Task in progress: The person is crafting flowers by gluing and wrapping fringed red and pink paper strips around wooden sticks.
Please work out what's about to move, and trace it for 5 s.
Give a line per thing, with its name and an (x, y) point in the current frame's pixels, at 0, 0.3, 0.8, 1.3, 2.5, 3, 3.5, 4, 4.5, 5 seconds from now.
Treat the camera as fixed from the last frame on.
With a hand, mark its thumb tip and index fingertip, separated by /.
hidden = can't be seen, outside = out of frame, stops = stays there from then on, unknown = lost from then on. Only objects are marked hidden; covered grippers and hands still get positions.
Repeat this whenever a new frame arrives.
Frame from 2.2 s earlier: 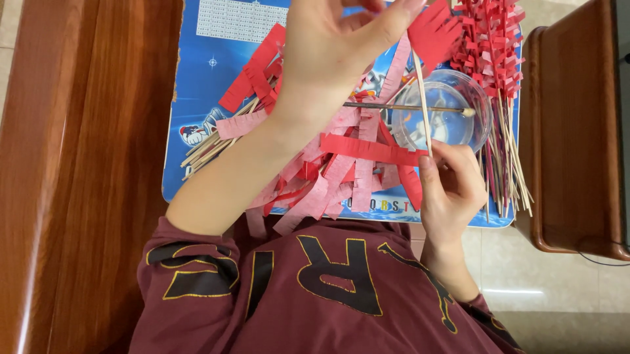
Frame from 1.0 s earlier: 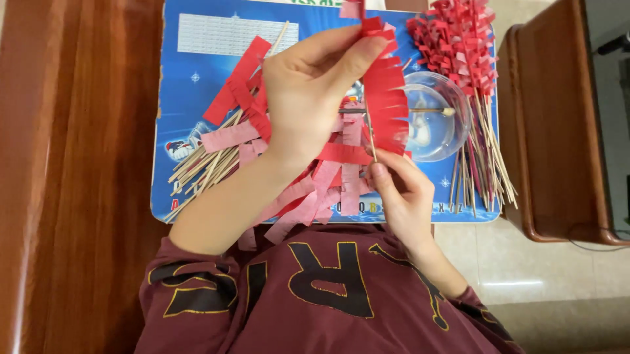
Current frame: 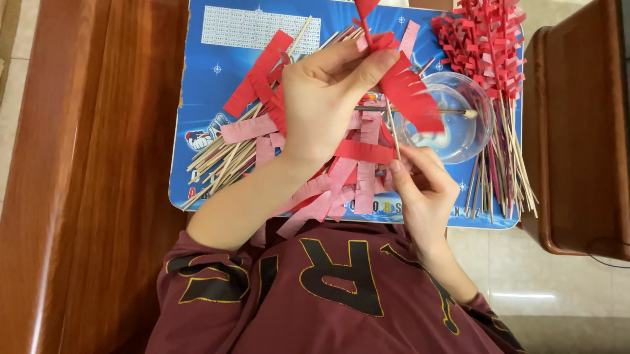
wooden stick wrapped with red and pink fringed paper: (384, 84) (386, 85) (391, 86) (384, 89) (389, 95) (388, 101) (385, 104) (376, 105) (368, 107) (429, 112)
left hand: (384, 60)/(386, 40) (391, 65)/(393, 49) (387, 66)/(400, 56) (385, 81)/(379, 90) (383, 93)/(370, 54) (386, 107)/(377, 72) (384, 112)/(375, 72) (376, 109)/(366, 69) (367, 100)/(356, 65) (430, 104)/(425, 74)
right hand: (392, 164)/(396, 146) (396, 163)/(397, 145) (401, 159)/(403, 141) (400, 156)/(407, 139) (403, 153)/(405, 149) (401, 150)/(408, 147) (402, 150)/(410, 144) (438, 138)/(440, 129) (477, 127)/(462, 131) (492, 131)/(470, 137)

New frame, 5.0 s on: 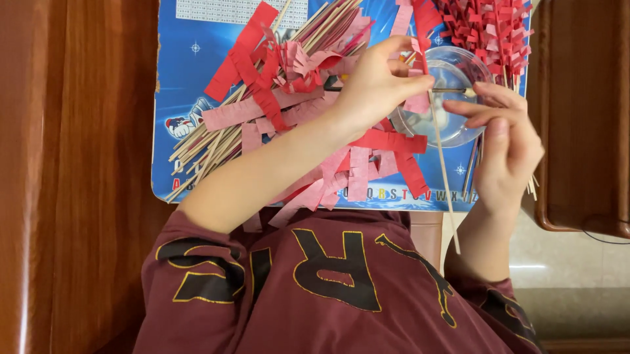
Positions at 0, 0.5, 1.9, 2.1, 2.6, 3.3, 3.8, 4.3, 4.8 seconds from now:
wooden stick wrapped with red and pink fringed paper: (430, 88) (424, 79) (420, 72) (426, 70) (425, 66) (421, 64) (418, 65) (426, 80) (424, 85)
left hand: (431, 80)/(427, 45) (425, 72)/(421, 37) (415, 63)/(402, 23) (409, 57)/(405, 30) (422, 76)/(408, 19) (420, 74)/(409, 26) (414, 76)/(422, 64) (422, 90)/(428, 79) (419, 94)/(429, 90)
right hand: (501, 111)/(476, 118) (446, 133)/(436, 126) (416, 113)/(429, 91) (417, 109)/(433, 84) (411, 121)/(406, 105) (409, 119)/(418, 99) (409, 120)/(419, 105) (394, 133)/(397, 126) (397, 149)/(392, 140)

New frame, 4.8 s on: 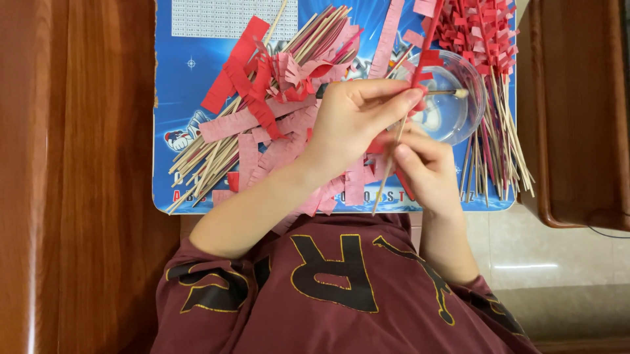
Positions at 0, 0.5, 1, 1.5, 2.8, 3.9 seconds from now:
wooden stick wrapped with red and pink fringed paper: (414, 87) (413, 96) (422, 96) (408, 93) (497, 88) hidden
left hand: (409, 96)/(419, 92) (412, 114)/(419, 111) (413, 130)/(419, 127) (408, 121)/(414, 117) (413, 177)/(423, 164) (272, 3)/outside
right hand: (392, 151)/(387, 142) (381, 162)/(392, 166) (391, 175)/(387, 170) (416, 158)/(407, 160) (516, 112)/(521, 112) (480, 93)/(480, 88)

